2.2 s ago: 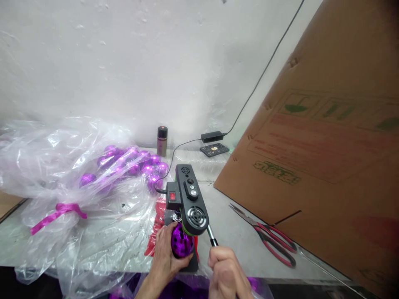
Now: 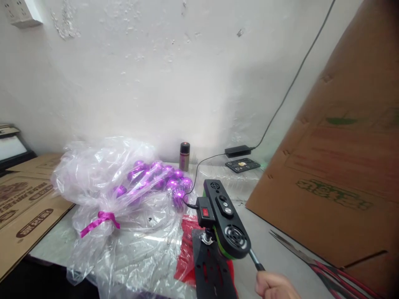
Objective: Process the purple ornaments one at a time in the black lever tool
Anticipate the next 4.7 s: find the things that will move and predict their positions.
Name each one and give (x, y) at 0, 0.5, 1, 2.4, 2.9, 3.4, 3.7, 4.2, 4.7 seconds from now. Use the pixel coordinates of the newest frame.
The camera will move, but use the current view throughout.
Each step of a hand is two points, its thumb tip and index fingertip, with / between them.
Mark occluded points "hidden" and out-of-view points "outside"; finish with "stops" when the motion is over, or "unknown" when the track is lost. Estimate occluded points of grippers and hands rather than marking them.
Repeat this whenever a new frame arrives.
black press tool's lever handle: hidden hidden (261, 262) hidden hidden (260, 273) (259, 274) (256, 276) (264, 267)
purple faceted ball ornament: (178, 198) (178, 197) (170, 225) (212, 273) (212, 274) (214, 273) (213, 272) (214, 271) (206, 281)
left hand: (195, 253)/(191, 241) (184, 201)/(178, 196) (170, 216)/(172, 218) (216, 283)/(202, 249) (217, 283)/(202, 249) (216, 282)/(204, 249) (216, 282)/(204, 249) (216, 281)/(203, 249) (214, 297)/(197, 261)

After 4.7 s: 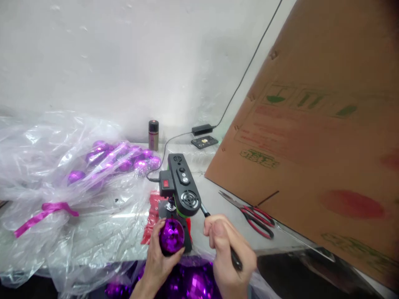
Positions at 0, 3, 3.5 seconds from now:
purple faceted ball ornament: (141, 166) (159, 232) (169, 226)
left hand: (176, 246)/(163, 224) (158, 231)/(151, 219) (174, 232)/(160, 210)

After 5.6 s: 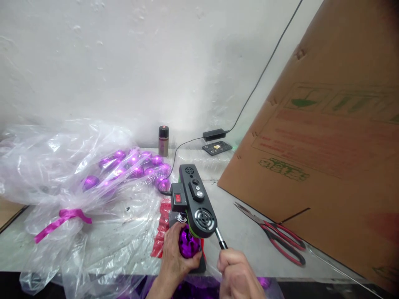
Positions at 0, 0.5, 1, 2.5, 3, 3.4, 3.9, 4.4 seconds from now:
purple faceted ball ornament: (164, 184) (164, 184) (164, 184) hidden (139, 212) (156, 225) (181, 243) (185, 246)

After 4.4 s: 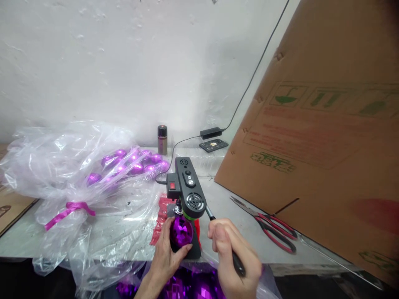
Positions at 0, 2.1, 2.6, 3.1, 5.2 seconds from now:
left hand: (185, 243)/(172, 219) (188, 240)/(179, 217) (188, 240)/(178, 217) (188, 239)/(178, 216) (158, 170)/(155, 168)

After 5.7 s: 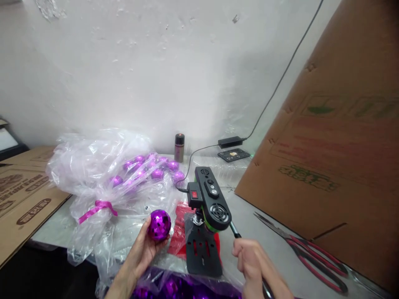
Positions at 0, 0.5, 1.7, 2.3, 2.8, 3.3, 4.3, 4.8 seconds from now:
purple faceted ball ornament: (159, 225) (174, 243) (196, 243) (201, 244) (204, 247) stops
left hand: (154, 215)/(161, 220) (164, 231)/(175, 233) (197, 251)/(188, 227) (209, 255)/(196, 227) (209, 257)/(199, 229) stops
right hand: (241, 248)/(237, 271) (244, 249)/(239, 271) (247, 246)/(244, 271) (248, 247)/(243, 270) (248, 252)/(238, 280) unknown

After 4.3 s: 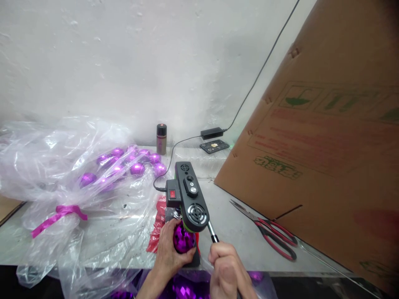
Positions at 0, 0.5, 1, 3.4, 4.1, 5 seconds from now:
purple faceted ball ornament: (160, 169) (160, 169) (160, 169) (135, 220) (162, 239) (183, 236)
left hand: (187, 245)/(180, 222) (187, 245)/(180, 221) (187, 245)/(180, 222) (135, 209)/(138, 209) (155, 225)/(157, 221) (184, 242)/(173, 220)
right hand: (227, 259)/(212, 280) (223, 257)/(211, 279) (225, 248)/(214, 276) (216, 244)/(215, 274) (221, 236)/(221, 269) (222, 241)/(217, 268)

